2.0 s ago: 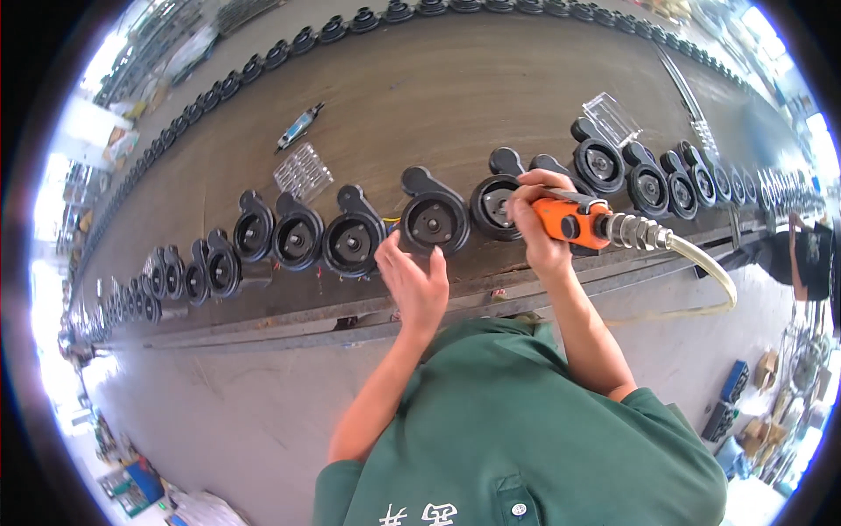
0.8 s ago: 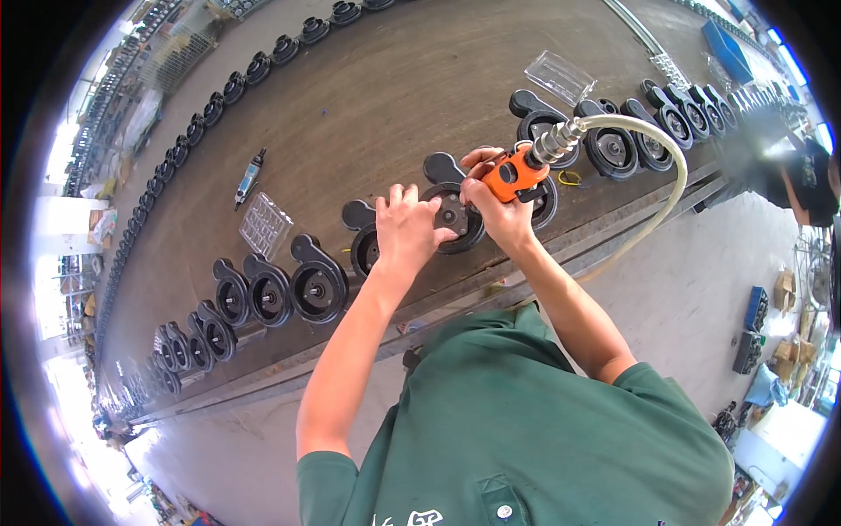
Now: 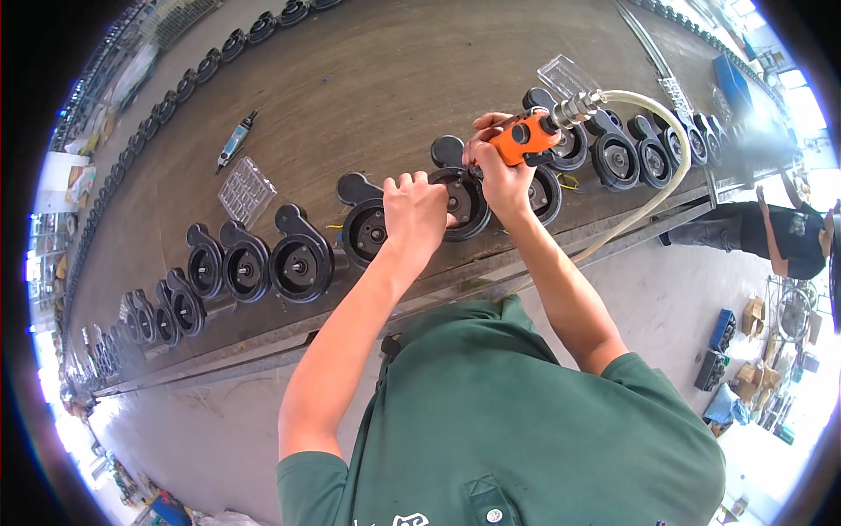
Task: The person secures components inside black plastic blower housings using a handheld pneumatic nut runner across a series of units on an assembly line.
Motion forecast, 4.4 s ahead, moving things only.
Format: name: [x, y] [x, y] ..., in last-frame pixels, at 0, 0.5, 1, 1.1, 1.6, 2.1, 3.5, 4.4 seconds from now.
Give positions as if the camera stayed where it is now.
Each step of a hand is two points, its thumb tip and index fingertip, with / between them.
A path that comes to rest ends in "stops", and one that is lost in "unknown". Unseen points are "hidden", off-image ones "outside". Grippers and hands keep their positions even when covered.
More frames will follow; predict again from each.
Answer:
orange pneumatic nut runner: [523, 139] [508, 141] [500, 133] [502, 136] [527, 167] [521, 171] [482, 144] [483, 141]
left hand: [447, 221]/[433, 200] [448, 220]/[437, 197] [448, 216]/[435, 201] [448, 215]/[436, 200] [449, 216]/[437, 196] [451, 215]/[437, 195] [460, 243]/[418, 178] [459, 241]/[419, 179]
right hand: [477, 143]/[479, 126] [464, 148]/[466, 137] [459, 147]/[460, 141] [458, 147]/[460, 140] [482, 178]/[479, 158] [473, 184]/[476, 165] [439, 162]/[436, 145] [440, 160]/[437, 143]

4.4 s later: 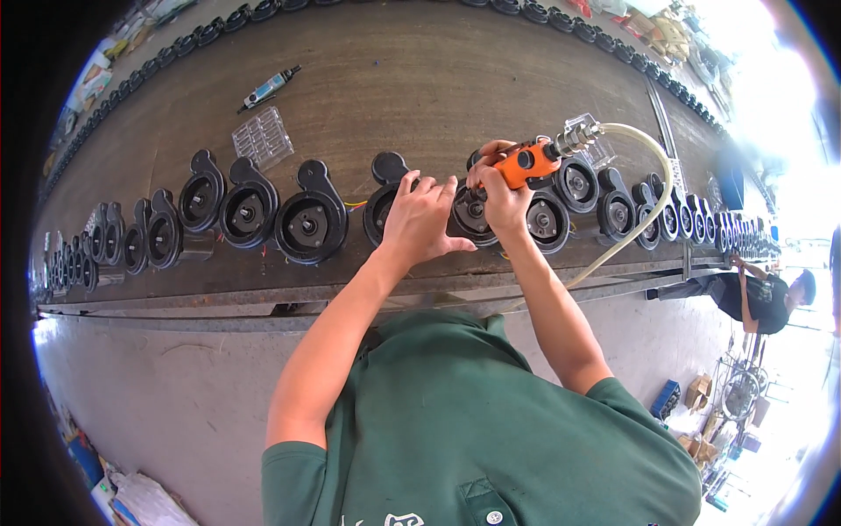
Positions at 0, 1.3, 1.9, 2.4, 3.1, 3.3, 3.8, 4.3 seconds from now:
orange pneumatic nut runner: [527, 163] [555, 168] [546, 169] [522, 167] [549, 205] [552, 204] [551, 218] [553, 217]
left hand: [470, 248]/[450, 180] [467, 247]/[455, 206] [466, 247]/[454, 211] [468, 247]/[454, 209] [465, 247]/[451, 208] [467, 247]/[466, 211] [465, 247]/[474, 227] [469, 249]/[473, 229]
right hand: [483, 167]/[486, 151] [513, 165]/[519, 152] [506, 166]/[513, 151] [488, 171]/[493, 163] [506, 202]/[510, 182] [509, 200]/[514, 182] [504, 210]/[512, 192] [505, 212]/[511, 198]

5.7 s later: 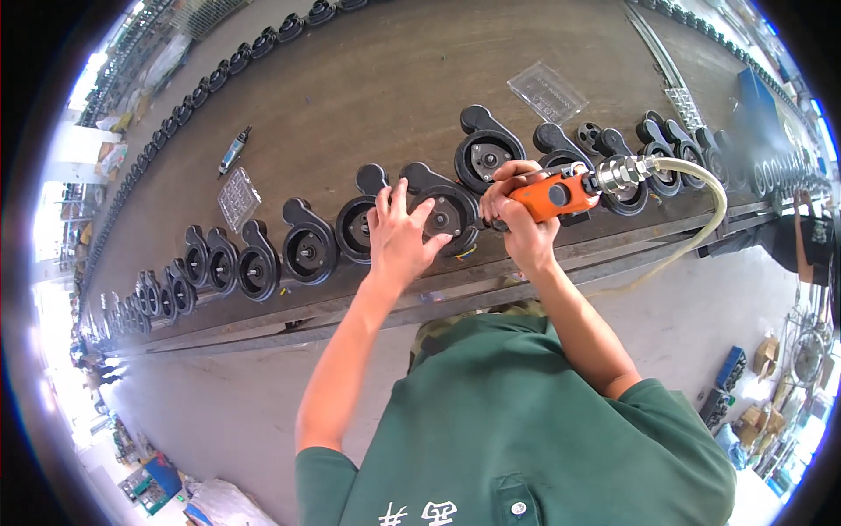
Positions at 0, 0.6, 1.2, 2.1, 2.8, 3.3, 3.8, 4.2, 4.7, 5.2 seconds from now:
orange pneumatic nut runner: [552, 196] [501, 172] [489, 149] [446, 140] [447, 137] [450, 138] [486, 155] [499, 163] [496, 171] [490, 187]
left hand: [443, 239]/[428, 204] [448, 239]/[429, 205] [443, 235]/[427, 214] [446, 235]/[428, 215] [440, 234]/[428, 212] [445, 234]/[429, 211] [444, 231]/[426, 217] [446, 231]/[425, 216] [445, 231]/[426, 216] [434, 243]/[419, 238]
right hand: [497, 200]/[499, 176] [456, 191]/[453, 171] [444, 167]/[444, 148] [418, 168]/[413, 156] [423, 167]/[418, 154] [421, 169]/[418, 158] [445, 181]/[441, 164] [461, 186]/[453, 167] [454, 195]/[453, 175] [449, 211]/[447, 193]

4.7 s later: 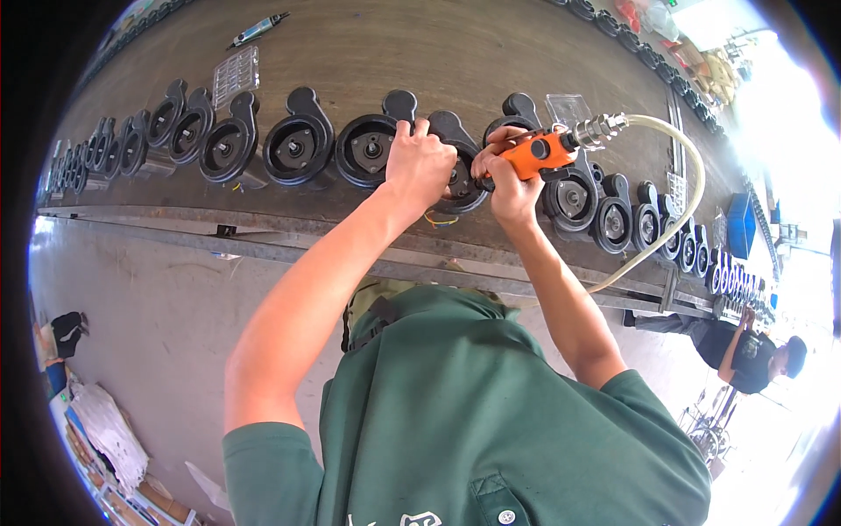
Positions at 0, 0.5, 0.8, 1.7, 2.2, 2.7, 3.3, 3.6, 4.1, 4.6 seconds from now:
orange pneumatic nut runner: [536, 154] [520, 166] [519, 161] [521, 150] [567, 176] [578, 191] [572, 199] [582, 201] [560, 173] [513, 141]
left hand: [441, 190]/[431, 167] [434, 195]/[422, 183] [442, 190]/[430, 191] [413, 170]/[419, 156] [415, 157]/[414, 158] [430, 154]/[425, 151] [402, 170]/[398, 170] [401, 172]/[396, 170] [426, 198]/[405, 183] [444, 193]/[428, 179]
right hand: [485, 156]/[493, 138] [470, 169]/[477, 152] [468, 164]/[475, 149] [484, 136]/[497, 123] [538, 157]/[548, 146] [550, 169]/[557, 158] [543, 180]/[549, 166] [552, 181]/[558, 170] [515, 155]/[525, 137] [464, 140]/[467, 120]

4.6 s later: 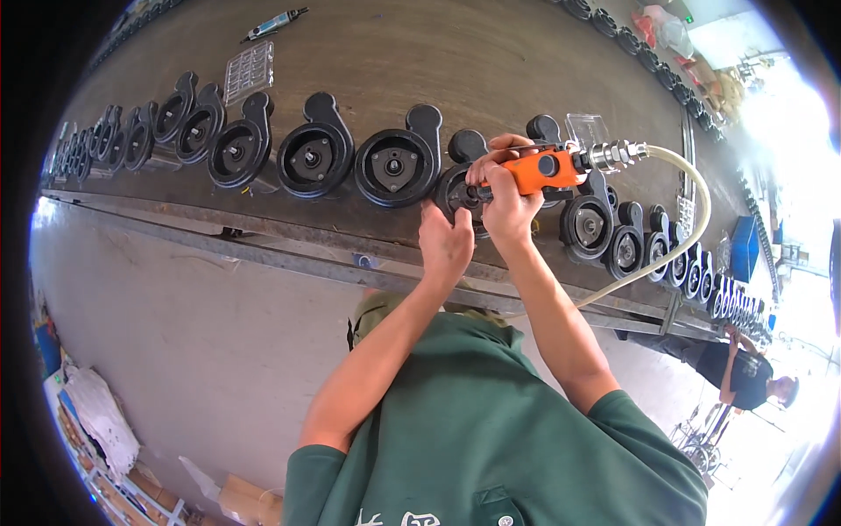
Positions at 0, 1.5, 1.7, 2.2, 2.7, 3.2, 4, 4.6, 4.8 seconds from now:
orange pneumatic nut runner: [540, 171] [505, 161] [538, 168] [566, 150] [536, 164] [547, 147] [548, 201] [595, 224] [646, 249]
left hand: [461, 212]/[445, 196] [465, 200]/[434, 191] [460, 205]/[437, 190] [460, 209]/[447, 194] [460, 210]/[446, 195] [456, 206]/[441, 190] [459, 209]/[440, 192] [449, 208]/[432, 208] [466, 191]/[458, 181]
right hand: [491, 165]/[495, 144] [454, 171]/[458, 154] [481, 162]/[483, 136] [522, 145]/[525, 126] [488, 160]/[491, 147] [502, 150]/[506, 130] [501, 200]/[506, 182] [542, 200]/[556, 175] [610, 217]/[623, 198]

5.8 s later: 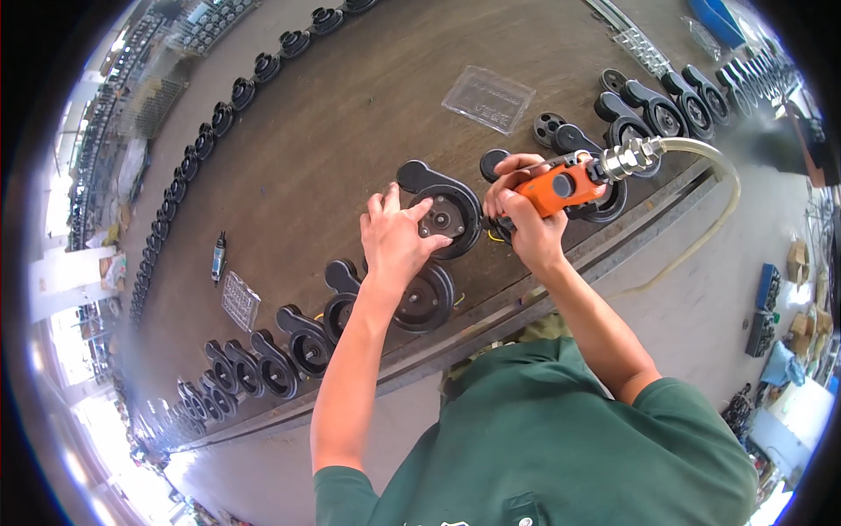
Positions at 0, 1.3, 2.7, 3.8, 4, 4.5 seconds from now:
orange pneumatic nut runner: [559, 188] [466, 137] [497, 162] [500, 158] [499, 158] [494, 167]
left hand: [440, 242]/[426, 199] [449, 231]/[435, 211] [441, 225]/[432, 211] stops
right hand: [501, 193]/[501, 169] [429, 161]/[425, 148] [459, 188]/[450, 170] [463, 185]/[453, 167] [462, 184]/[452, 166] [452, 195]/[449, 175]

